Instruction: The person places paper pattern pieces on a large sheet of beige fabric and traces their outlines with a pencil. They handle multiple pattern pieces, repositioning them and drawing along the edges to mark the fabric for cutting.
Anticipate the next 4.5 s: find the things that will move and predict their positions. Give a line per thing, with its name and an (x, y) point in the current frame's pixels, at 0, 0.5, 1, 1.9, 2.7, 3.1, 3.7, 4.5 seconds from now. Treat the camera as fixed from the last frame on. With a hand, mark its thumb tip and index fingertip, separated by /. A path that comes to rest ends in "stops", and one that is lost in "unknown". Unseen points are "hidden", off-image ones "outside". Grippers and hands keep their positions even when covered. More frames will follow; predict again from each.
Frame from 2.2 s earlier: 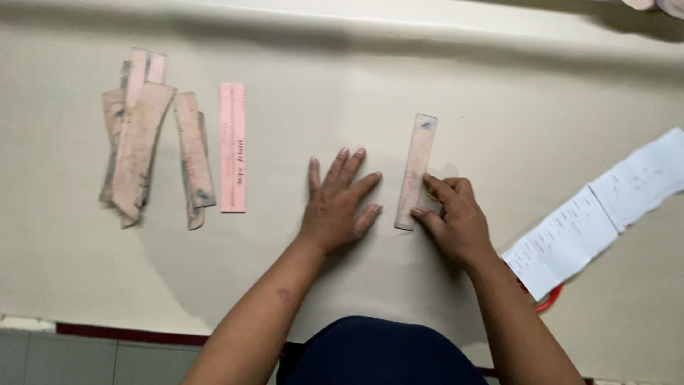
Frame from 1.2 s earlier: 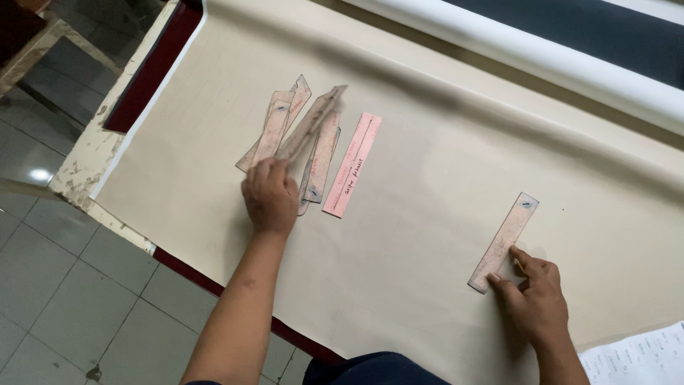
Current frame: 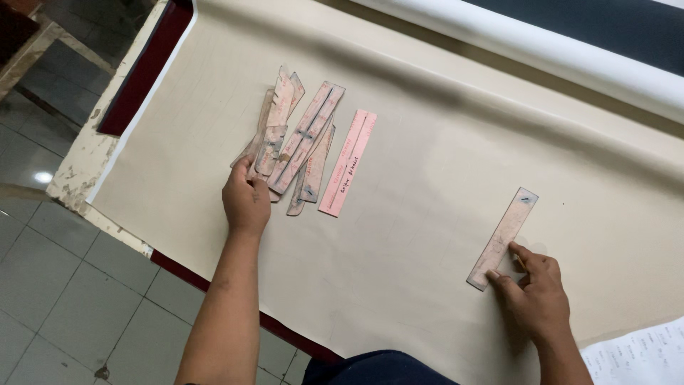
narrow rectangular tan pattern strip: (502, 238) (502, 238) (501, 238) (534, 235) stops
short pattern piece with slanted end: (271, 149) (294, 155) (293, 157) (490, 272) (486, 266) stops
left hand: (256, 176)/(250, 155) (262, 173)/(253, 158) (289, 179)/(275, 164) (471, 286)/(470, 271) (461, 269)/(472, 255) (462, 269)/(473, 255) (466, 280)/(473, 254) (466, 281)/(473, 254)
right hand: (491, 275)/(513, 246) (492, 274)/(513, 248) (490, 274)/(514, 248) (493, 289)/(492, 283) (493, 281)/(505, 254) stops

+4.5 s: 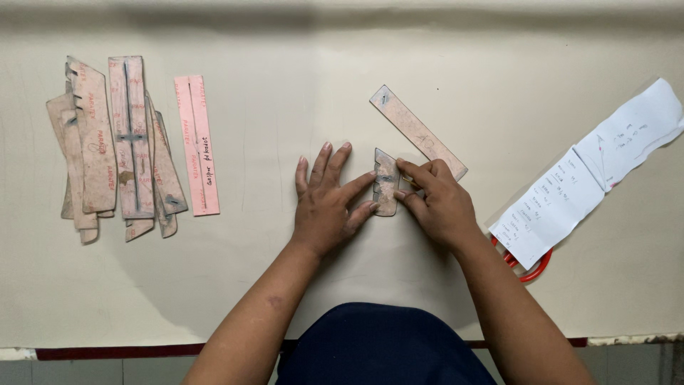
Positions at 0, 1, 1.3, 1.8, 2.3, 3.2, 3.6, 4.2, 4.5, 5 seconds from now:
left hand: (376, 207)/(373, 178) (377, 205)/(373, 176) (377, 206)/(374, 176) (377, 206)/(389, 187) (395, 237)/(392, 207) (396, 237)/(389, 193) (395, 225)/(392, 188) (387, 204)/(391, 193) (385, 201)/(393, 193) (377, 199)/(389, 187)
right hand: (398, 195)/(400, 163) (399, 193)/(399, 161) (399, 193)/(400, 161) (401, 192)/(401, 162) (384, 188)/(388, 199) (378, 179)/(381, 181) (380, 170)/(383, 171) (387, 157)/(387, 157) (382, 145)/(383, 146) (408, 158)/(409, 156)

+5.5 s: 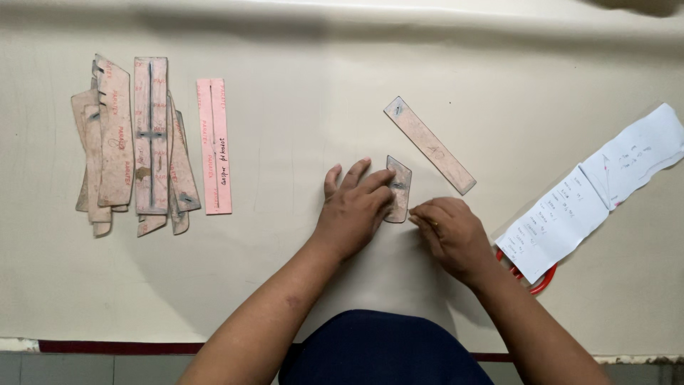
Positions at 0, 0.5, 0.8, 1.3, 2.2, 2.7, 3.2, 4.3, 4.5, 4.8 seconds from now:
short pattern piece with slanted end: (398, 190) (398, 190) (398, 190) (397, 191) (405, 193) (444, 193) (433, 198) (427, 199) stops
left hand: (388, 205)/(389, 198) (387, 210)/(387, 200) (387, 210)/(386, 203) (387, 210)/(386, 201) (390, 194)/(381, 187) (375, 188)/(385, 179) (403, 208)/(400, 195) (412, 219)/(412, 195) stops
right hand: (415, 220)/(416, 214) (398, 229)/(401, 223) (398, 215)/(398, 211) (408, 190)/(407, 187) (414, 212)/(417, 190) (447, 208)/(457, 204) (439, 214)/(446, 187) (437, 219)/(438, 189) stops

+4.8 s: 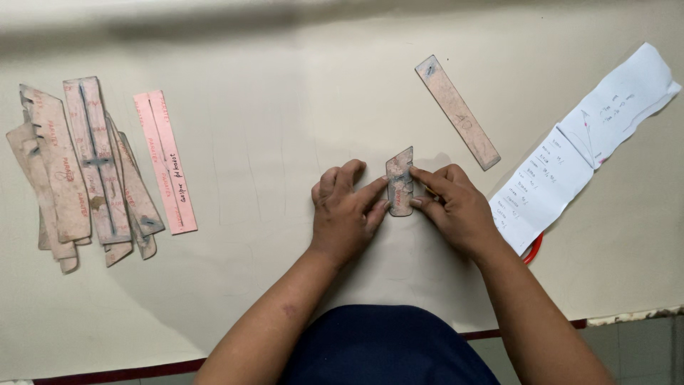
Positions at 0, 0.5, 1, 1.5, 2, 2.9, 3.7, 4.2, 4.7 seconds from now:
left hand: (385, 205)/(384, 182) (392, 207)/(388, 186) (398, 212)/(402, 203) (404, 228)/(400, 202) (403, 217)/(403, 199) (394, 209)/(399, 200) (394, 203)/(394, 195) (395, 201)/(391, 199) (386, 199)/(390, 195)
right hand: (414, 201)/(410, 170) (413, 200)/(410, 170) (425, 179)/(413, 167) (388, 181)/(392, 185) (392, 157)/(394, 156) (420, 164)/(422, 161) (427, 198)/(425, 189) (429, 212)/(426, 206) (400, 215)/(400, 210)

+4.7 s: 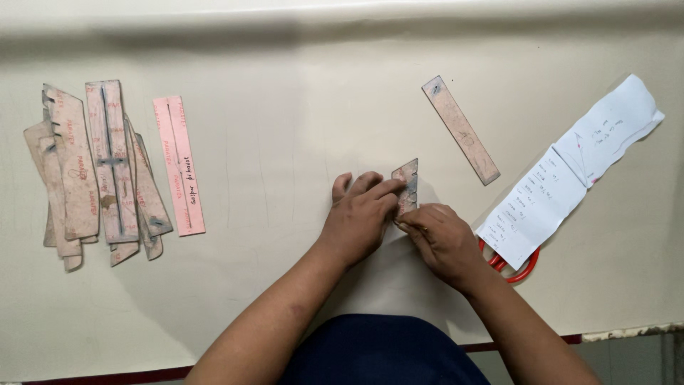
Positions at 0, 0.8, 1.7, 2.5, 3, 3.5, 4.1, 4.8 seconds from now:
short pattern piece with slanted end: (405, 194) (405, 193) (387, 207) (374, 133) stops
left hand: (390, 210)/(394, 207) (397, 216)/(394, 205) (370, 212)/(376, 198) (348, 149)/(359, 140) (343, 152)/(359, 138) (344, 151)/(358, 140) (356, 155)/(356, 141) (381, 181)/(362, 143)
right hand: (404, 225)/(404, 220) (413, 195)/(412, 192) (404, 208)/(400, 205) (381, 144)/(386, 139) (383, 150)/(385, 137) (382, 152)/(384, 139) (383, 151)/(382, 138) (367, 126)/(370, 137)

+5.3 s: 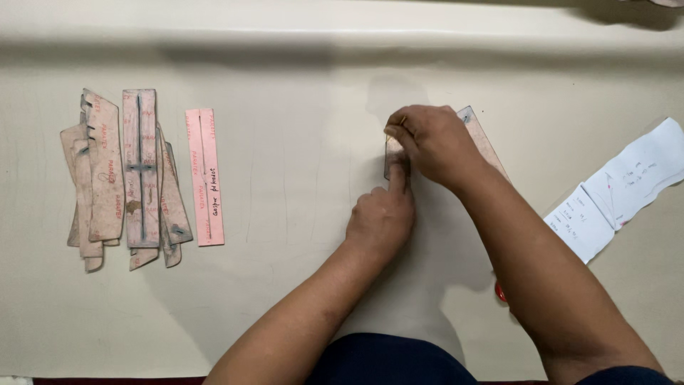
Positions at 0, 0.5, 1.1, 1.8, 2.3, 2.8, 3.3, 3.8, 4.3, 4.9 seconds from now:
short pattern piece with slanted end: (397, 158) (399, 156) (399, 155) (400, 156) (399, 156) (399, 156) (399, 156) (398, 155) (439, 155) (429, 157)
left hand: (399, 203)/(387, 169) (395, 181)/(399, 178) (388, 177)/(398, 174) (386, 171)/(394, 172) (387, 172)/(394, 174) (388, 173)/(394, 175) (388, 175)/(392, 174) (389, 169)/(387, 146) (403, 167)/(412, 157) (402, 174)/(417, 162)
right hand: (386, 128)/(390, 128) (410, 117)/(410, 118) (418, 144)/(420, 143) (421, 182)/(422, 178) (420, 196)/(421, 189) (415, 173)/(414, 171) (412, 163)/(415, 162) (412, 173)/(408, 153) (441, 163)/(456, 158) (442, 176)/(443, 163)

